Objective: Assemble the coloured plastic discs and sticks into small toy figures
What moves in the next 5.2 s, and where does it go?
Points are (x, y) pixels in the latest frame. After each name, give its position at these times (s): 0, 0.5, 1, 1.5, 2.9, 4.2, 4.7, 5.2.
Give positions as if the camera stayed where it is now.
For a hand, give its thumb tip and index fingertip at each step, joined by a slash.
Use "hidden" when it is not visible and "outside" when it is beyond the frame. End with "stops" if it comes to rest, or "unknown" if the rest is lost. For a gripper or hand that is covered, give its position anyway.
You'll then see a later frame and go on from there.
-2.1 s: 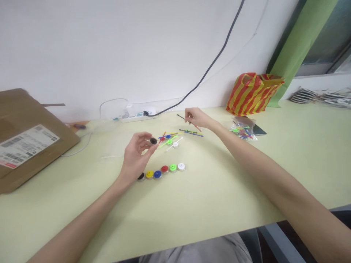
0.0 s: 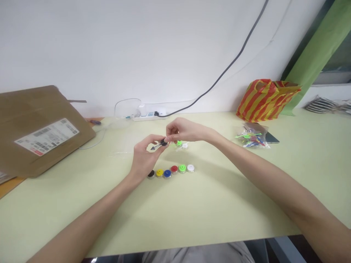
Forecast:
black plastic disc: (164, 142) (164, 143) (165, 145) (172, 144) (186, 145) stops
black arrow stick: (163, 143) (162, 144) (163, 146) (170, 146) (187, 143) stops
clear plastic bag: (122, 144) (122, 144) (122, 144) (122, 144) (122, 144) (125, 118) (154, 127) (156, 127)
left hand: (168, 144)/(167, 141) (167, 143)/(168, 140) (169, 145)/(169, 143) (169, 146)/(174, 143) (149, 140)/(155, 145) (121, 127)/(129, 131) (153, 138)/(148, 140) (148, 136)/(154, 134)
right hand: (165, 142)/(172, 142) (164, 144)/(169, 149) (163, 146)/(172, 148) (173, 145)/(179, 146) (187, 139)/(195, 138) (208, 144)/(199, 142) (203, 148)/(191, 135) (197, 147)/(189, 137)

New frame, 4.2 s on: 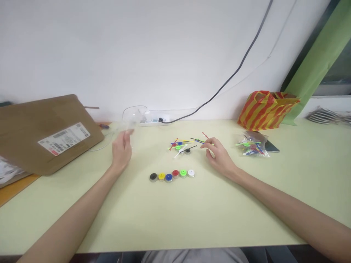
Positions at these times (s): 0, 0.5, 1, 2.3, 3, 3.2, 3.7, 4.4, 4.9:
black plastic disc: (188, 150) (188, 150) (188, 150) (202, 149) (208, 145) (208, 146) (200, 157) (200, 153) (194, 162)
black arrow stick: (188, 149) (188, 149) (188, 149) (198, 147) (205, 144) (205, 144) (197, 157) (197, 152) (192, 161)
clear plastic bag: (133, 124) (160, 133) (162, 133) (177, 164) (178, 167) (178, 169) (177, 174) (176, 179) (176, 188)
left hand: (130, 132)/(136, 136) (158, 143)/(153, 144) (153, 141)/(159, 139) (167, 157)/(174, 155) (168, 159)/(175, 156) (167, 159)/(174, 157) (168, 160)/(175, 159) (169, 163)/(176, 160) (173, 163)/(179, 162)
right hand: (209, 151)/(200, 149) (204, 154)/(193, 141) (198, 154)/(191, 143) (217, 146)/(209, 146) (222, 140)/(214, 142) (223, 140)/(214, 144) (212, 149)/(207, 154) (215, 148)/(207, 151) (209, 155)/(206, 160)

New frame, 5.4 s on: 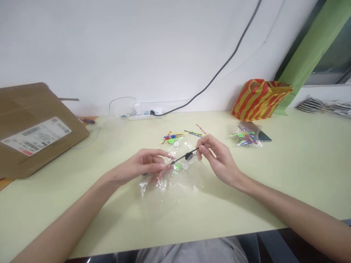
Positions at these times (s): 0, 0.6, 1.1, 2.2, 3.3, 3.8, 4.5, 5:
black plastic disc: (189, 156) (182, 179) (176, 179) (171, 158) (157, 144) (162, 151) (166, 151) (167, 155)
black arrow stick: (185, 155) (178, 179) (172, 178) (169, 157) (157, 143) (161, 148) (165, 148) (164, 151)
clear plastic bag: (170, 186) (173, 198) (173, 187) (158, 147) (151, 131) (159, 135) (160, 142) (160, 147)
white disc-and-stick figure: (176, 144) (176, 144) (176, 144) hidden (174, 136) (171, 113) (157, 138) (155, 148)
left hand: (165, 166)/(175, 159) (176, 175)/(185, 181) (172, 160)/(178, 167) (166, 168)/(177, 142) (149, 141)/(152, 130) (152, 141)/(160, 136) (154, 143)/(163, 141) (160, 152)/(168, 141)
right hand: (200, 146)/(199, 151) (192, 162)/(190, 168) (184, 169)/(188, 168) (157, 137)/(151, 138) (180, 133)/(180, 134) (181, 101)/(177, 109) (165, 125)/(165, 129) (153, 124)/(150, 133)

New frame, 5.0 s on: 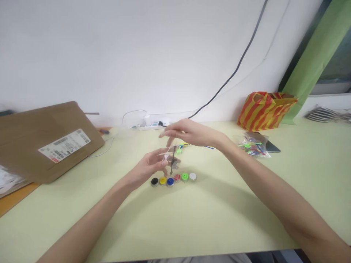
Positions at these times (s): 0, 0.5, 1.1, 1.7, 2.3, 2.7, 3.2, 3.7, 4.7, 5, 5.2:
black plastic disc: (176, 164) (178, 164) (176, 171) (163, 148) (168, 153) (169, 155) (175, 165) (174, 165) (172, 158) (170, 153) (169, 154)
black arrow stick: (173, 160) (176, 161) (175, 167) (163, 146) (168, 150) (169, 152) (177, 160) (176, 161) (172, 154) (169, 150) (169, 151)
clear plastic bag: (170, 156) (171, 157) (170, 160) (160, 137) (163, 142) (164, 145) (169, 157) (167, 157) (165, 148) (164, 142) (164, 141)
white disc-and-stick figure: (166, 157) (169, 161) (166, 165) (156, 149) (159, 153) (162, 154) (168, 161) (167, 162) hidden hidden hidden
yellow disc-and-stick figure: (185, 145) (185, 145) (185, 145) (185, 145) (187, 138) (178, 110) (163, 143) (157, 155) stops
left hand: (170, 161)/(177, 150) (171, 168)/(176, 150) (169, 174)/(178, 150) (166, 153)/(166, 145) (170, 156)/(169, 149) (171, 159)/(171, 147) (174, 170)/(176, 154) (174, 171)/(176, 156) (169, 158)/(169, 152) (168, 156)/(165, 149) (169, 157)/(166, 149)
right hand: (165, 136)/(162, 143) (166, 134)/(165, 140) (155, 136)/(154, 144) (183, 126)/(176, 123) (193, 134)/(189, 137) (191, 106)/(183, 108) (173, 133)/(169, 137) (170, 144)/(170, 147) (165, 130)/(163, 133) (183, 131)/(177, 128) (184, 148)/(185, 145)

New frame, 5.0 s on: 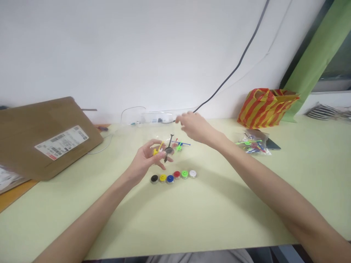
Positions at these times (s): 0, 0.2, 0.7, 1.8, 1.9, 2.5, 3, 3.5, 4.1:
black plastic disc: (169, 150) (169, 151) (170, 152) (173, 156) (173, 157) (173, 156) (173, 159) (175, 164) (176, 168)
black arrow stick: (169, 148) (169, 148) (170, 149) (173, 152) (174, 153) (174, 153) (174, 155) (175, 160) (176, 163)
clear plastic bag: (163, 139) (164, 138) (165, 141) (167, 143) (167, 144) (168, 144) (167, 147) (169, 154) (169, 159)
yellow disc-and-stick figure: (156, 152) (155, 153) (158, 154) (160, 156) (160, 157) (160, 156) (160, 159) (161, 162) (162, 165)
blue disc-and-stick figure: (180, 144) (180, 144) (186, 141) (211, 148) (212, 148) (210, 147) (180, 112) (161, 132) (160, 140)
left hand: (168, 153)/(165, 146) (169, 154)/(166, 146) (168, 154)/(170, 147) (172, 158)/(175, 154) (172, 158)/(174, 153) (173, 158)/(175, 152) (172, 160)/(173, 149) (174, 163)/(175, 151) (174, 168)/(177, 152)
right hand: (183, 128)/(177, 125) (184, 146)/(184, 142) (192, 143)/(190, 143) (204, 150)/(201, 148) (204, 149)/(200, 148) (204, 153)/(196, 146) (181, 113)/(185, 110) (168, 132)/(168, 116) (172, 136)/(170, 127)

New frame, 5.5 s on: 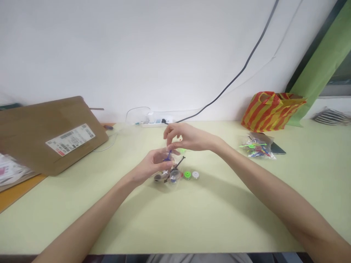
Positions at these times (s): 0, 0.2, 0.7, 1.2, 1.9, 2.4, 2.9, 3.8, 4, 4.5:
black plastic disc: (174, 172) (173, 167) (175, 169) (176, 162) (178, 153) (180, 160) (185, 155) (176, 154) (176, 156) (165, 145)
black arrow stick: (176, 167) (174, 163) (175, 164) (176, 158) (177, 148) (183, 156) (187, 151) (176, 150) (175, 152) (165, 141)
clear plastic bag: (170, 165) (169, 160) (170, 161) (169, 151) (169, 143) (176, 148) (177, 144) (167, 137) (166, 138) (159, 127)
white disc-and-stick figure: hidden hidden hidden hidden (171, 155) (174, 158) (172, 157) (167, 155) (167, 157) (161, 144)
yellow disc-and-stick figure: hidden (166, 173) (166, 172) (164, 162) (163, 151) (167, 153) (171, 154) (159, 151) (160, 152) (154, 141)
blue disc-and-stick figure: (168, 156) (166, 154) (165, 156) (165, 154) (166, 145) (173, 150) (177, 151) (168, 147) (168, 149) (162, 138)
left hand: (175, 162)/(178, 156) (173, 158)/(175, 152) (174, 160)/(174, 154) (170, 154)/(173, 150) (173, 158)/(173, 145) (172, 159)/(174, 151) (172, 161)/(175, 149) (159, 157)/(173, 138) (156, 155)/(174, 141) (162, 144)/(161, 136)
right hand: (167, 148)/(171, 152) (165, 148)/(173, 152) (174, 144)/(175, 146) (179, 129)/(182, 131) (166, 119)/(175, 133) (175, 122)/(177, 138) (178, 122)/(178, 130) (172, 121)/(161, 120) (172, 123)/(161, 122) (188, 129)/(183, 125)

